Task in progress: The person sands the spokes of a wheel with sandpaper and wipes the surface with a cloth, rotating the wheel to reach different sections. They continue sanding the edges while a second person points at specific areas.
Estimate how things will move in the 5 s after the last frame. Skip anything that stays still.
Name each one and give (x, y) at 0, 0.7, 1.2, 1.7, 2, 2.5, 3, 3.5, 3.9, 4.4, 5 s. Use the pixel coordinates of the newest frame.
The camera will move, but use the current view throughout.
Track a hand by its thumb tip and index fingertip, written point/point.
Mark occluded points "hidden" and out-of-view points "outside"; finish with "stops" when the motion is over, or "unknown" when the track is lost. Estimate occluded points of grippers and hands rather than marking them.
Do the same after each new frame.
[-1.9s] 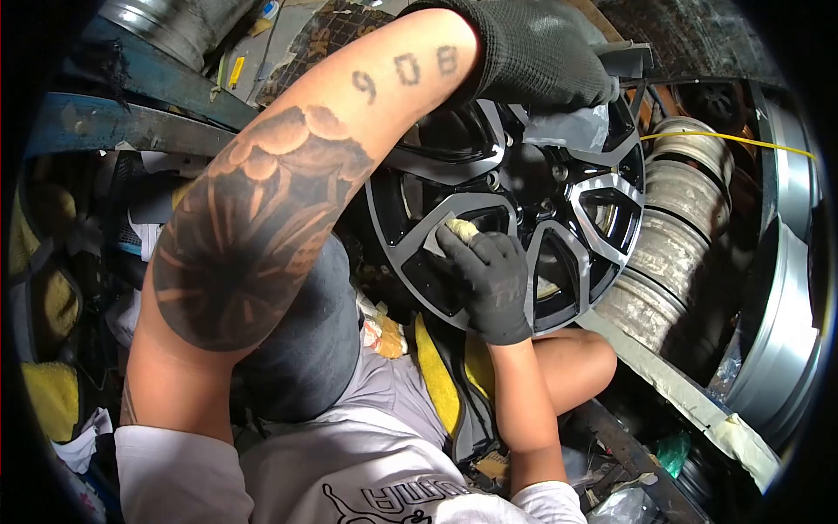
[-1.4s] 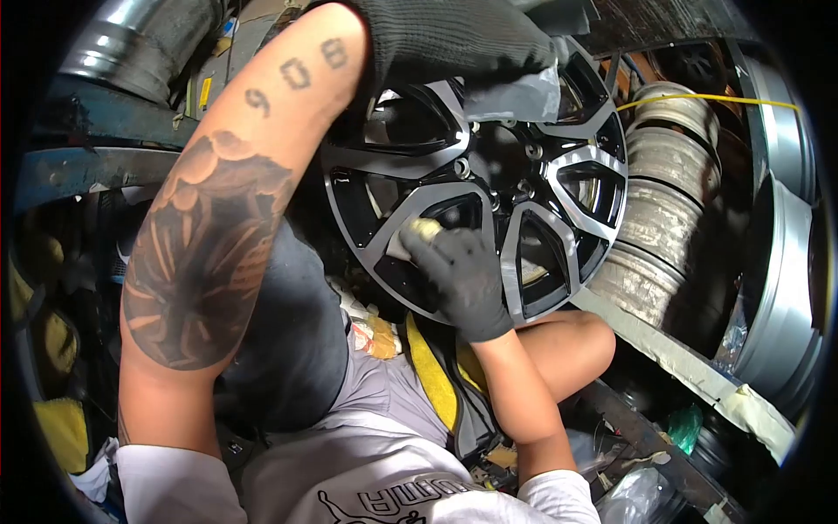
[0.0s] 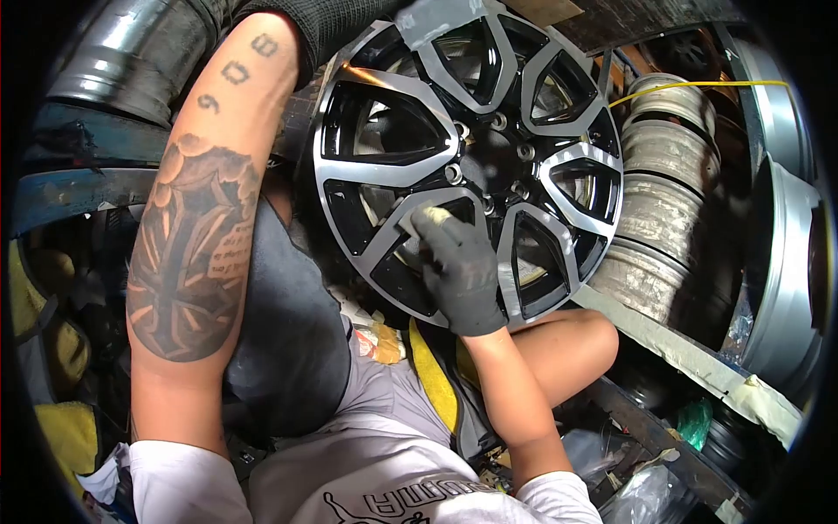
small grey sandpaper piece: (412, 223) (386, 260) (386, 258) (451, 201) (440, 225) (406, 269) (530, 146) (468, 202) (362, 270) (351, 262) (356, 267)
bunch of grey sandpaper sheets: (440, 18) (448, 27) (450, 35) (449, 34) (426, 22) (419, 21) (513, 39) (470, 21) (458, 11) outside outside
left hand: outside outside outside outside outside outside (535, 24)/(525, 21) outside outside (462, 5)/(464, 7) (467, 9)/(472, 9)
right hand: (428, 250)/(421, 213) (409, 285)/(389, 254) (415, 276)/(394, 248) (460, 233)/(455, 198) (444, 255)/(448, 229) (394, 291)/(392, 273) (526, 152)/(510, 131) (457, 224)/(448, 198) (392, 303)/(353, 263) (382, 296)/(343, 261) (387, 296)/(349, 261)

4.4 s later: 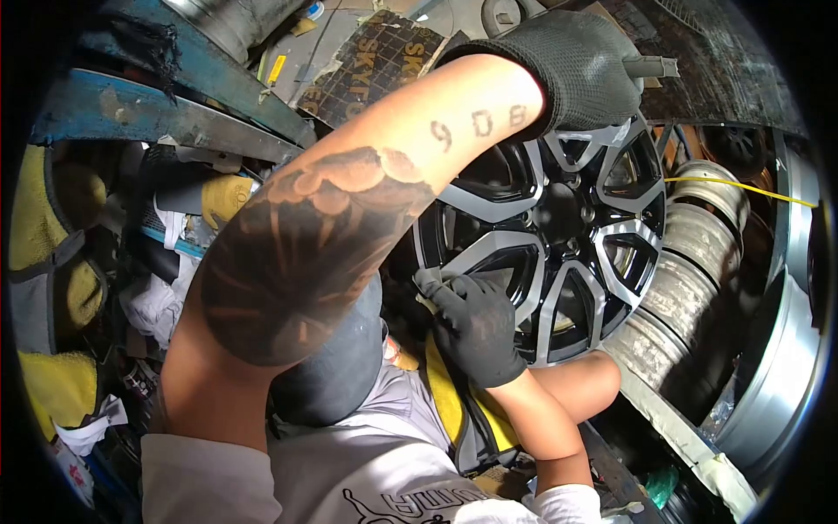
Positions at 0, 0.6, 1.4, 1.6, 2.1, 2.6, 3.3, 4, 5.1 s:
small grey sandpaper piece: (427, 279) (431, 285) (540, 323) (582, 495) (580, 503) (578, 511) (555, 520) hidden (441, 292)
bunch of grey sandpaper sheets: (642, 71) (643, 71) (617, 152) (623, 164) (643, 227) (651, 244) (648, 218) (632, 165) (471, 74)
yellow and grey cloth: (469, 410) (469, 410) (469, 410) (473, 399) (492, 425) (530, 419) (515, 442) (518, 448) (504, 419)
left hand: (620, 98)/(612, 92) (619, 100)/(615, 94) (645, 123)/(651, 103) (655, 139)/(654, 127) (655, 226)/(669, 201) (662, 240)/(663, 224) (657, 227)/(654, 181) (653, 164)/(651, 135) (486, 69)/(487, 48)
right hand: (446, 318)/(422, 277) (450, 319)/(429, 279) (537, 363)/(531, 337) (495, 465)/(483, 451) (552, 488)/(552, 474) (533, 472)/(534, 460) (459, 514)/(459, 504) (601, 440)/(610, 422) (448, 320)/(454, 290)

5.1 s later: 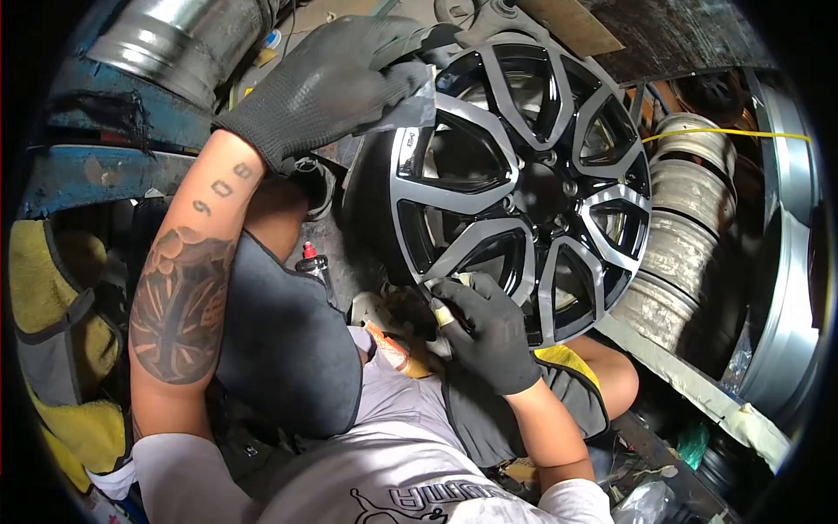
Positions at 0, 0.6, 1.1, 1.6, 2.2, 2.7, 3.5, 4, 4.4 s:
small grey sandpaper piece: (431, 290) (416, 281) hidden hidden hidden (428, 285) (419, 280) (418, 277) (432, 288)
bunch of grey sandpaper sheets: (414, 79) (445, 85) (446, 88) (462, 98) (478, 95) (494, 88) (480, 88) (487, 97) (491, 97)
left hand: (425, 71)/(426, 50) (443, 96)/(455, 74) (455, 81)/(461, 61) (479, 93)/(478, 77) (483, 97)/(493, 80) (468, 97)/(487, 82) (472, 105)/(477, 92) (481, 118)/(491, 94) (477, 115)/(499, 94)
right hand: (442, 316)/(443, 286) (433, 317)/(415, 277) (709, 438)/(719, 420) unknown

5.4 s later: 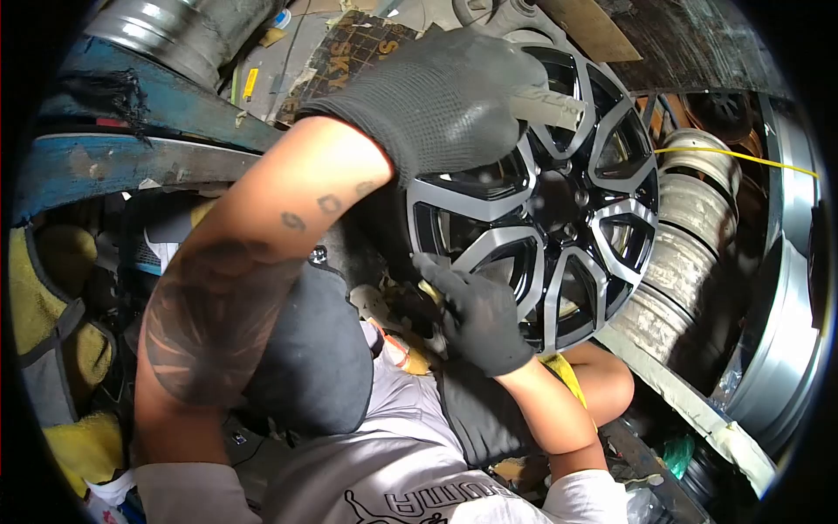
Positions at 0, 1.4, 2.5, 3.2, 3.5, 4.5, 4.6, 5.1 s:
small grey sandpaper piece: (426, 263) (458, 283) (422, 253) (425, 260) (424, 251) (658, 275) (646, 275) (662, 253)
bunch of grey sandpaper sheets: (543, 110) (529, 78) (520, 72) (541, 89) (527, 80) (497, 97) (502, 99) (498, 123)
left hand: (504, 124)/(516, 87) (485, 92)/(497, 80) (481, 84)/(492, 71) (491, 89)/(500, 69) (489, 95)/(502, 83) (512, 89)/(502, 91) (516, 93)/(508, 96) (521, 119)/(493, 116)
right hand: (449, 302)/(418, 257) (444, 297)/(452, 277) (446, 296)/(417, 254) (438, 311)/(421, 259) (450, 304)/(420, 258) (654, 277)/(647, 270) (647, 280)/(638, 273) (658, 255)/(653, 250)

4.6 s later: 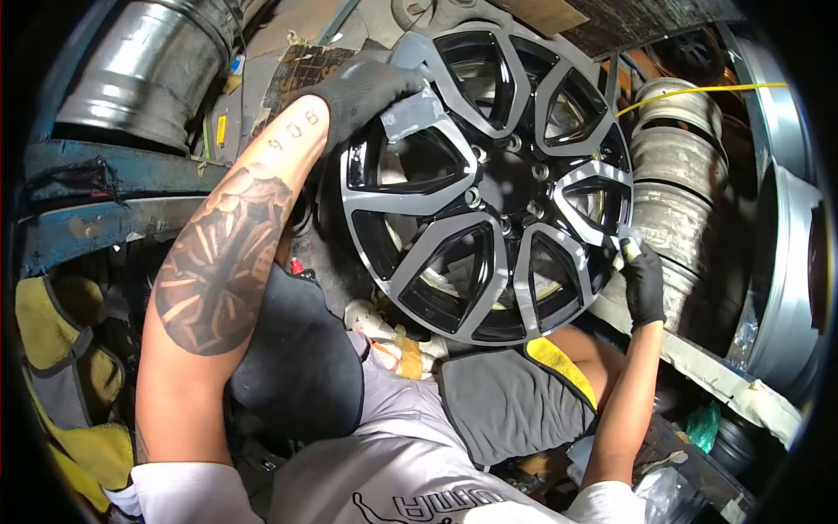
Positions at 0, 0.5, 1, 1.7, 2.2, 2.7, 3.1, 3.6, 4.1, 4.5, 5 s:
small grey sandpaper piece: (628, 237) (643, 211) (509, 254) (397, 297) (401, 282) (528, 181) hidden hidden hidden hidden hidden
bunch of grey sandpaper sheets: (412, 94) (415, 118) (404, 32) (413, 54) (434, 68) (508, 190) (518, 149) (479, 75) (507, 125) stops
left hand: (421, 84)/(422, 89) (434, 107)/(411, 113) outside (411, 23)/(417, 22) (434, 56)/(446, 32) (534, 194)/(518, 184) (543, 192)/(541, 183) (494, 119)/(493, 109) (465, 143)/(492, 106) (463, 143)/(487, 101) (460, 142)/(482, 108)
right hand: (630, 243)/(619, 237) (639, 213)/(633, 210) (523, 265)/(493, 241) (421, 330)/(388, 296) (420, 313)/(398, 281) (529, 209)/(522, 179) (511, 220)/(497, 220) (496, 268)/(476, 235) (450, 305)/(418, 272) (446, 308)/(414, 287) (445, 311)/(416, 292)

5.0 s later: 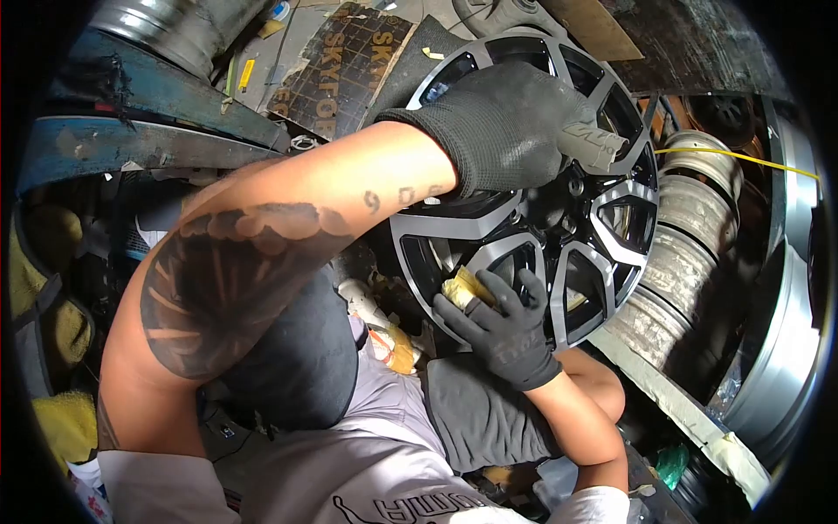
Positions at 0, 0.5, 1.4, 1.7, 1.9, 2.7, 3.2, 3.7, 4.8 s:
bunch of grey sandpaper sheets: (591, 145) (592, 147) (582, 143) (570, 141) (569, 141) (575, 147) (577, 142) (582, 143) (574, 143)
left hand: (543, 149)/(568, 121) (544, 150)/(567, 122) (536, 141)/(577, 120) (543, 147)/(583, 117) (534, 142)/(578, 116) (533, 141)/(581, 118) (543, 151)/(584, 123) (549, 148)/(589, 117) (545, 150)/(582, 127)
right hand: (469, 316)/(445, 291) (475, 312)/(450, 285) (475, 306)/(454, 273) (472, 309)/(456, 269) (468, 321)/(450, 282) (476, 306)/(461, 271) (480, 301)/(463, 269) (498, 295)/(482, 255) (506, 283)/(506, 230)

